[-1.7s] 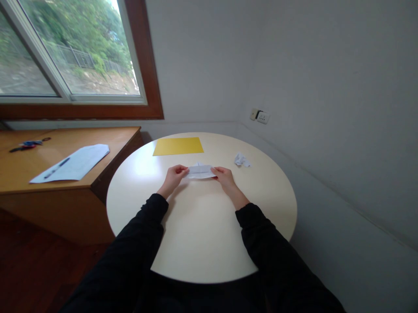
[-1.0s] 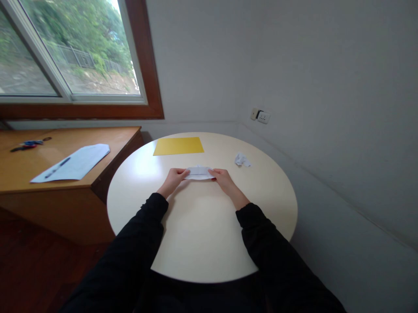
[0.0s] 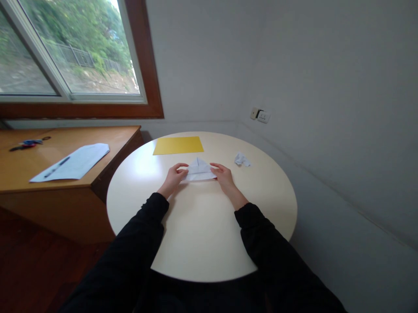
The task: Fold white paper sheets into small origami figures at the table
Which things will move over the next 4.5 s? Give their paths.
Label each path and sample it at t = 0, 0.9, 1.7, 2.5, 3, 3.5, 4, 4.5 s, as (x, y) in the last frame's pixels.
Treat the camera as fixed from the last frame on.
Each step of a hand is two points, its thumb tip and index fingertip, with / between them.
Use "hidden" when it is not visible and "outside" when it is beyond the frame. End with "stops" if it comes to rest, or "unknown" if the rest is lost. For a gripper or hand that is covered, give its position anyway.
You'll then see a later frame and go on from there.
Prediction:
folded white origami paper: (199, 171) (199, 166) (196, 168) (193, 166) (191, 166) (192, 159) (190, 162) (191, 166)
left hand: (189, 171)/(189, 168) (179, 169)/(191, 166) (185, 165)/(184, 168) (189, 167)/(191, 165) (184, 164)/(189, 162) (190, 169)/(192, 163) (191, 170)/(191, 164) (191, 173)/(192, 169)
right hand: (210, 169)/(209, 165) (210, 170)/(211, 163) (208, 168)/(212, 175) (203, 172)/(204, 172) (199, 176)/(202, 172) (198, 171)/(202, 169) (199, 173)/(199, 163) (194, 182)/(190, 179)

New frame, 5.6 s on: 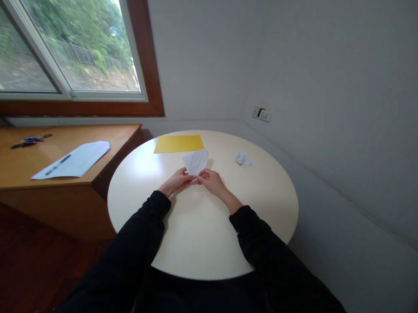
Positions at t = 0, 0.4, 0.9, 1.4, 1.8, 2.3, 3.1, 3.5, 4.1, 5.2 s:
folded white origami paper: (196, 163) (198, 165) (204, 171) (205, 172) (202, 167) (197, 169) (193, 171) (193, 173) (194, 175) (196, 172)
left hand: (198, 177)/(197, 170) (198, 180)/(198, 170) (201, 185)/(203, 176) (203, 186)/(205, 177) (196, 181)/(197, 175) (184, 176)/(180, 174) (181, 176)/(176, 174) (182, 175)/(176, 174) (182, 176)/(179, 174) (187, 174)/(188, 173)
right hand: (197, 177)/(199, 178) (206, 166)/(209, 162) (215, 162)/(217, 165) (218, 163)/(221, 161) (219, 163)/(216, 158) (214, 169)/(212, 166) (210, 175)/(209, 174) (209, 174)/(209, 177) (207, 177)/(208, 180) (211, 177)/(206, 172)

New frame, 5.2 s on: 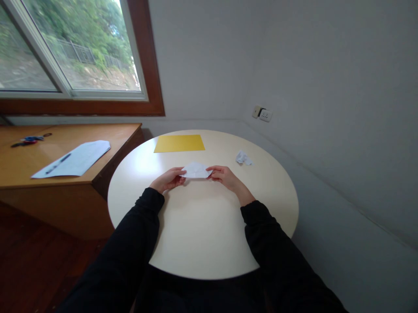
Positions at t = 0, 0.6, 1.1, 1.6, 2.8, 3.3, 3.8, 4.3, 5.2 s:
folded white origami paper: (196, 171) (195, 169) (198, 169) (202, 169) (204, 167) (202, 167) (201, 166) (201, 167) (208, 164)
left hand: (187, 173)/(188, 172) (187, 173)/(184, 173) (189, 171)/(193, 168) (189, 169)/(191, 168) (192, 168)/(192, 169) (191, 166)/(189, 169) (191, 169)/(189, 165) (193, 171)/(192, 164) (200, 172)/(201, 162)
right hand: (211, 176)/(206, 171) (208, 173)/(206, 171) (208, 169)/(208, 170) (211, 166)/(211, 168) (213, 164)/(213, 168) (213, 164)/(213, 165) (213, 166)/(214, 163) (211, 166)/(213, 162) (207, 166)/(222, 154)

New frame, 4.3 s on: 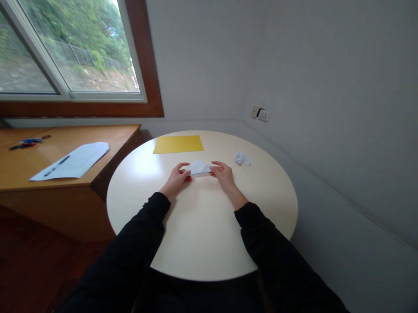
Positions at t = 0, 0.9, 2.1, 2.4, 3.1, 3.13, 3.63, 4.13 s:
left hand: (191, 172)/(191, 165) (199, 173)/(200, 163) (203, 172)/(204, 163) (205, 173)/(204, 164) (203, 176)/(205, 163) (203, 176)/(204, 162) (198, 175)/(198, 160) (196, 173)/(199, 161)
right hand: (210, 167)/(211, 163) (206, 167)/(221, 155) (207, 169)/(218, 155) (206, 170)/(216, 155) (202, 172)/(204, 160) (202, 172)/(203, 161) (202, 172)/(201, 164) (200, 173)/(198, 166)

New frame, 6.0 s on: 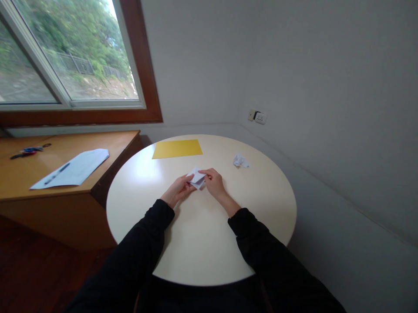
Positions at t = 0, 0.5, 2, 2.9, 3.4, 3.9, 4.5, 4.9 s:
left hand: (195, 175)/(196, 174) (196, 178)/(193, 170) (205, 186)/(203, 184) (204, 184)/(202, 184) (196, 174)/(196, 172) (192, 172)/(191, 175) (189, 173)/(191, 169) (191, 175)/(194, 174)

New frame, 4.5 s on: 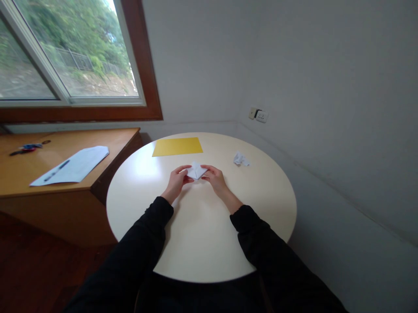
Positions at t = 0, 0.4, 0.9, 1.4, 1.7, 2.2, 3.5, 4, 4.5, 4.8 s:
folded white origami paper: (197, 171) (197, 174) (202, 174) (202, 172) (200, 171) (200, 173) (198, 179) (196, 183) (196, 179) (192, 174)
left hand: (189, 171)/(191, 167) (191, 173)/(194, 172) (200, 176)/(202, 173) (196, 172)/(200, 175) (193, 169)/(197, 176) (194, 169)/(196, 176) (193, 173)/(191, 174) (196, 172)/(193, 175) (192, 169)/(189, 173) (185, 165)/(183, 168)
right hand: (204, 173)/(201, 167) (205, 174)/(200, 171) (209, 171)/(206, 171) (208, 167)/(207, 169) (206, 168)/(206, 171) (206, 168)/(206, 170) (202, 171)/(205, 173) (199, 174)/(202, 175) (199, 173)/(202, 167) (195, 176)/(200, 169)

